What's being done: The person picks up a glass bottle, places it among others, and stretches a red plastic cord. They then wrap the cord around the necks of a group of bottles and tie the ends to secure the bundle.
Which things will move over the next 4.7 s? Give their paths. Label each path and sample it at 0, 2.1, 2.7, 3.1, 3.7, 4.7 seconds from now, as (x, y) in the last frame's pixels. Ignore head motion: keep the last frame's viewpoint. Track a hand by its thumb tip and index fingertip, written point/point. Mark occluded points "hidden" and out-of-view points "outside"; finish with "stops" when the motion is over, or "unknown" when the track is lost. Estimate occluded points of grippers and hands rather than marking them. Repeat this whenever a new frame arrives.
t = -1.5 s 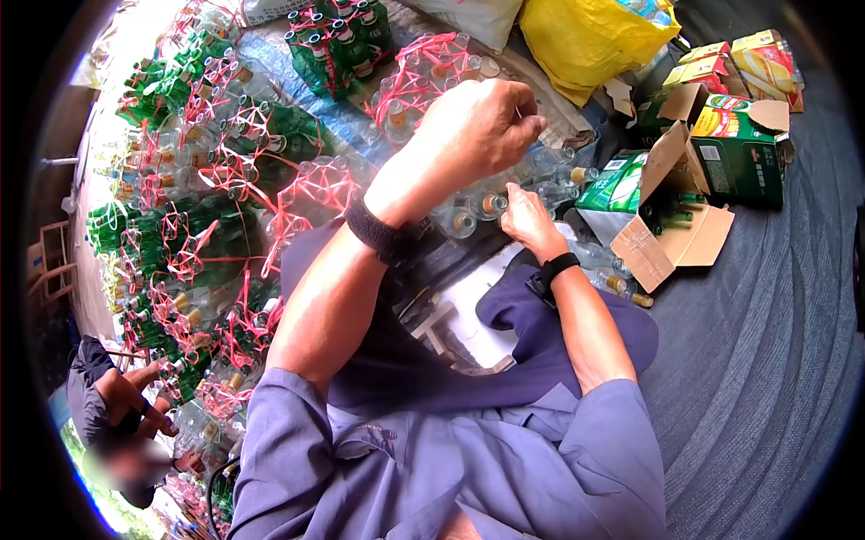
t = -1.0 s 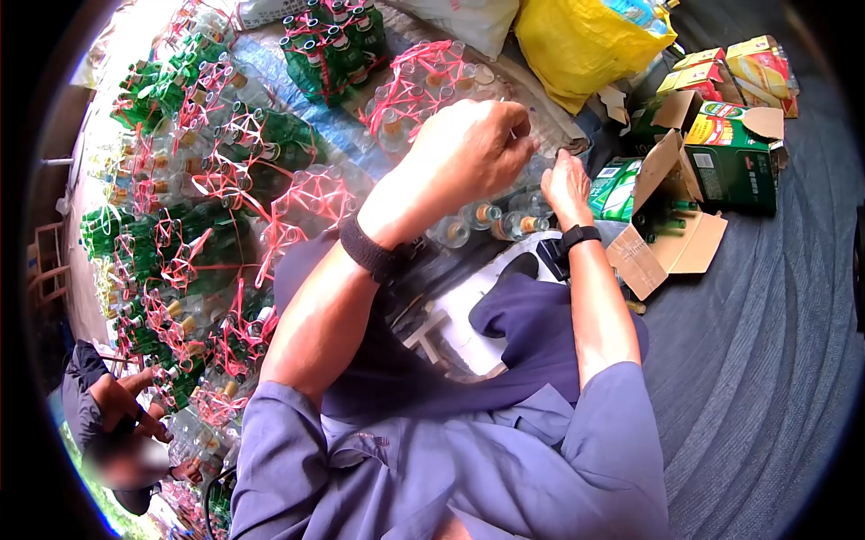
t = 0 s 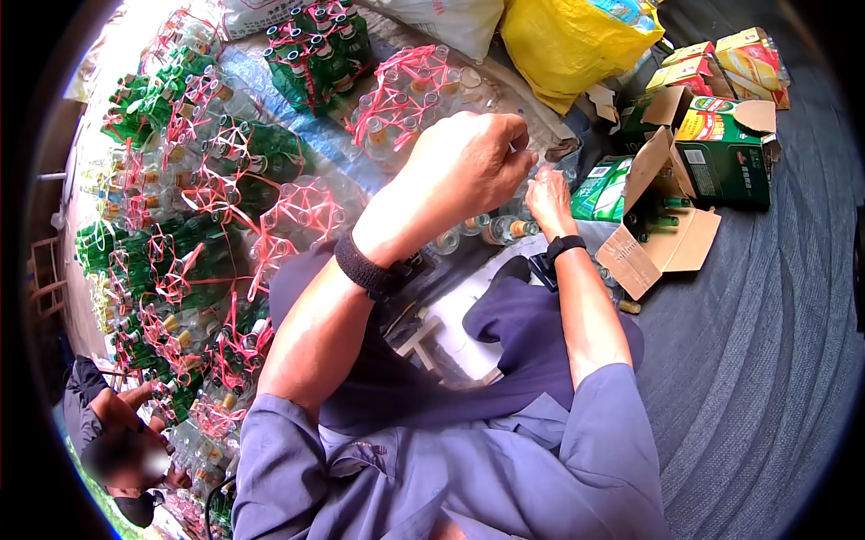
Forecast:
clear glass bottle with gold neck: (507, 229) (507, 229) (495, 244) (480, 260) (464, 268) (468, 266)
left hand: (530, 153)/(512, 146) (533, 161)/(516, 150) (537, 171)/(521, 159) (542, 174)/(523, 166) (541, 175)/(522, 168) (547, 184)/(529, 174)
right hand: (533, 178)/(537, 180) (540, 197)/(554, 196) (517, 231)/(525, 233) (502, 247)/(510, 248) (475, 267)/(484, 269) (472, 275)/(484, 268)

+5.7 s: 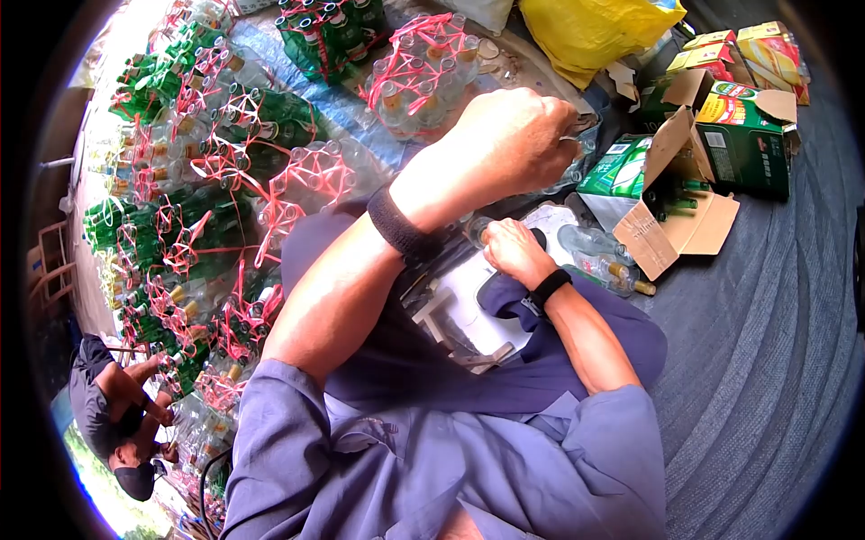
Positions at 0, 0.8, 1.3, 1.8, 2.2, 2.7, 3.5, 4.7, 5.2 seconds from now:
clear glass bottle: hidden hidden hidden hidden hidden hidden (548, 180) (528, 215) (514, 219)
right hand: (493, 243)/(499, 243) (485, 242)/(491, 247) (480, 237)/(488, 254) (474, 252)/(487, 245) (488, 257)/(496, 236) (564, 183)/(578, 191) (564, 171)/(569, 171) (541, 201)/(547, 206) (521, 210)/(526, 212)

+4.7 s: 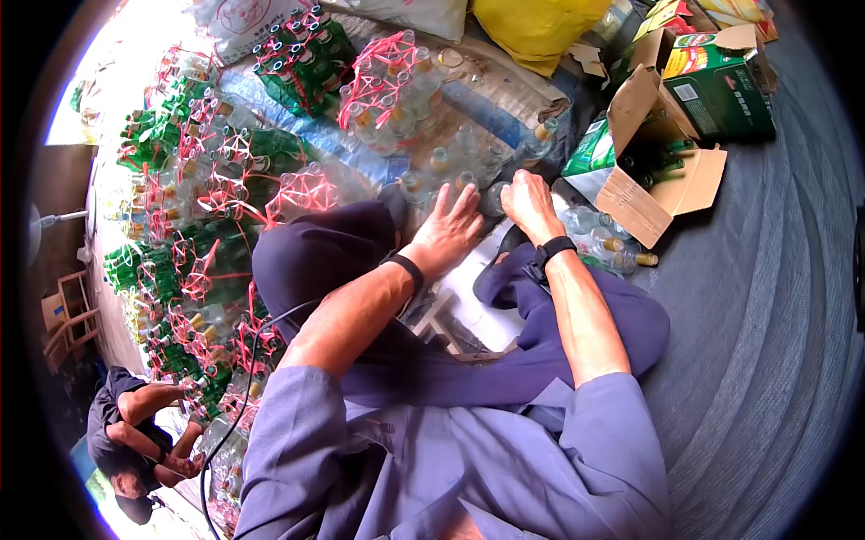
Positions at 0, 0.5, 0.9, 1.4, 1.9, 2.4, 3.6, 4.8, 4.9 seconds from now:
clear glass bottle with gold neck: (535, 140) (535, 140) (535, 140) (535, 140) (535, 140) (535, 140) (527, 149) (514, 178) (513, 178)
left hand: (470, 237)/(476, 213) (476, 238)/(481, 198) (475, 240)/(480, 196) (471, 241)/(480, 195) (471, 240)/(481, 193) (475, 225)/(501, 198) stops
right hand: (507, 182)/(516, 187) (490, 196)/(497, 197) (502, 197)/(501, 192) (505, 198)/(504, 193) (509, 199)/(508, 198) (501, 201)/(499, 200) (538, 135)/(541, 133) (517, 175)/(529, 158) (514, 175)/(528, 160)

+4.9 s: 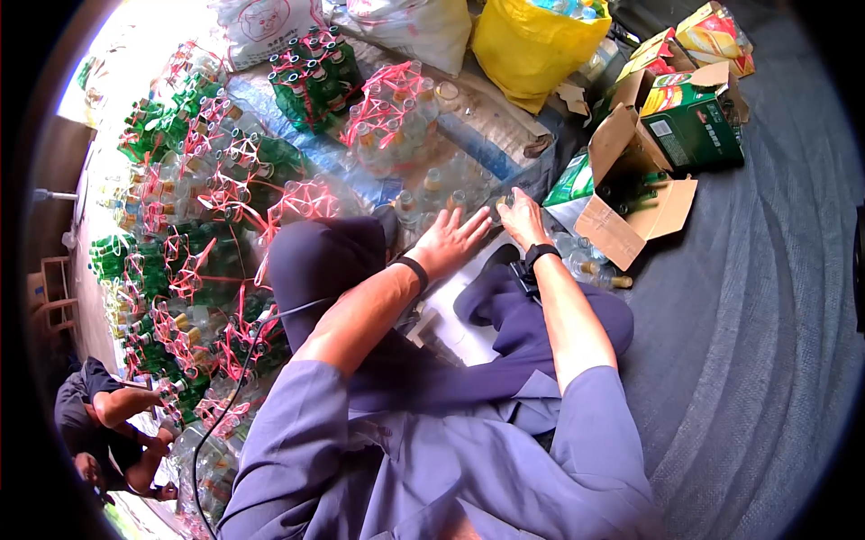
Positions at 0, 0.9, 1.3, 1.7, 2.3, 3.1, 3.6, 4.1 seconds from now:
clear glass bottle with gold neck: (500, 204) (493, 208) (491, 205) (491, 207) (484, 210) (488, 213) (484, 212) (473, 222)
red plastic cord: hidden hidden hidden hidden hidden (321, 328) (344, 331) (310, 338)
left hand: (465, 245)/(489, 216) (463, 248)/(490, 221) (461, 252)/(487, 226) (463, 252)/(483, 226) (244, 240)/(244, 213) (336, 355)/(330, 343) (360, 355)/(358, 352) (315, 352)/(316, 350)
right hand: (503, 199)/(516, 186) (499, 192)/(513, 184) (499, 192)/(515, 185) (498, 187)/(522, 186) (502, 179)/(531, 184) (505, 186)/(530, 179) (497, 193)/(507, 186) (477, 204)/(479, 198)

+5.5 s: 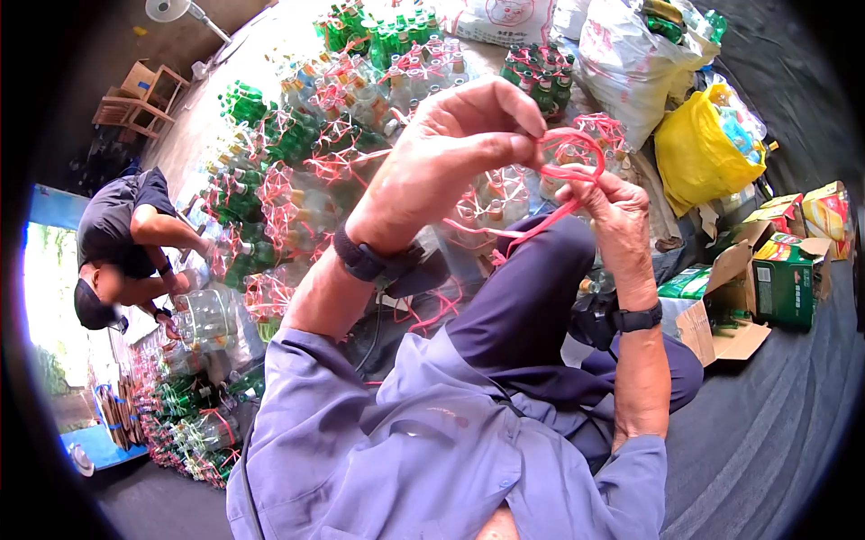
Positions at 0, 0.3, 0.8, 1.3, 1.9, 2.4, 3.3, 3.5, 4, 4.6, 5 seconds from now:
red plastic cord: (568, 169) (579, 162) (604, 157) (647, 174) (659, 200) (671, 216) (582, 218) (565, 219) (550, 247) stops
left hand: (531, 139)/(536, 130) (505, 115)/(516, 109) (534, 157)/(544, 147) (508, 147)/(504, 150) (515, 137)/(505, 148) (634, 146)/(626, 157) (550, 232)/(543, 235) (549, 248)/(544, 251) (544, 260)/(539, 264) (540, 273)/(534, 263) (543, 274)/(544, 254)
right hand: (571, 182)/(564, 170) (611, 189)/(598, 168) (678, 167)/(664, 155) (783, 246)/(775, 236) (775, 287)/(767, 286) (714, 258)/(703, 255) (628, 292)/(625, 292) (620, 302)/(617, 303) (611, 292)/(610, 297) (581, 302)/(579, 305) (573, 299)/(572, 303)

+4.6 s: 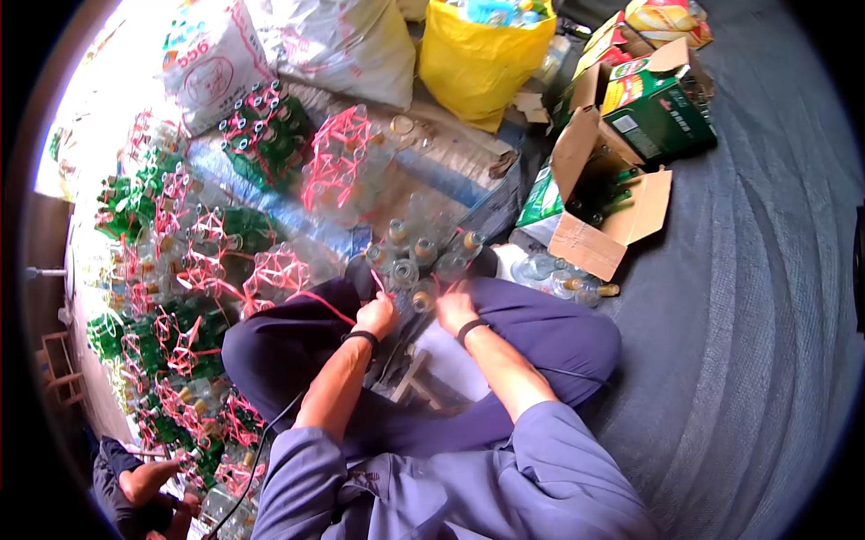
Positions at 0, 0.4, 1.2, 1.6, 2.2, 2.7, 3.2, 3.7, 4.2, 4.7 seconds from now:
red plastic cord: (377, 281) (377, 283) (447, 297) (376, 272) (379, 292) (383, 295) (382, 294) (383, 297) (413, 313) (407, 312)
left hand: (390, 305)/(379, 300) (389, 309)/(378, 289) (395, 311)/(387, 303) (382, 292)/(378, 289) (393, 314)/(390, 314) (400, 327)/(398, 326) (402, 332)/(400, 324) (398, 304)/(402, 320) (401, 319)/(399, 326) (395, 328)/(394, 327)
right hand: (442, 305)/(445, 307) (430, 312)/(434, 314) (430, 327)/(433, 330) (423, 323)/(424, 326) (421, 338)/(426, 339) (385, 325)/(389, 333) (387, 322)/(389, 328) stops

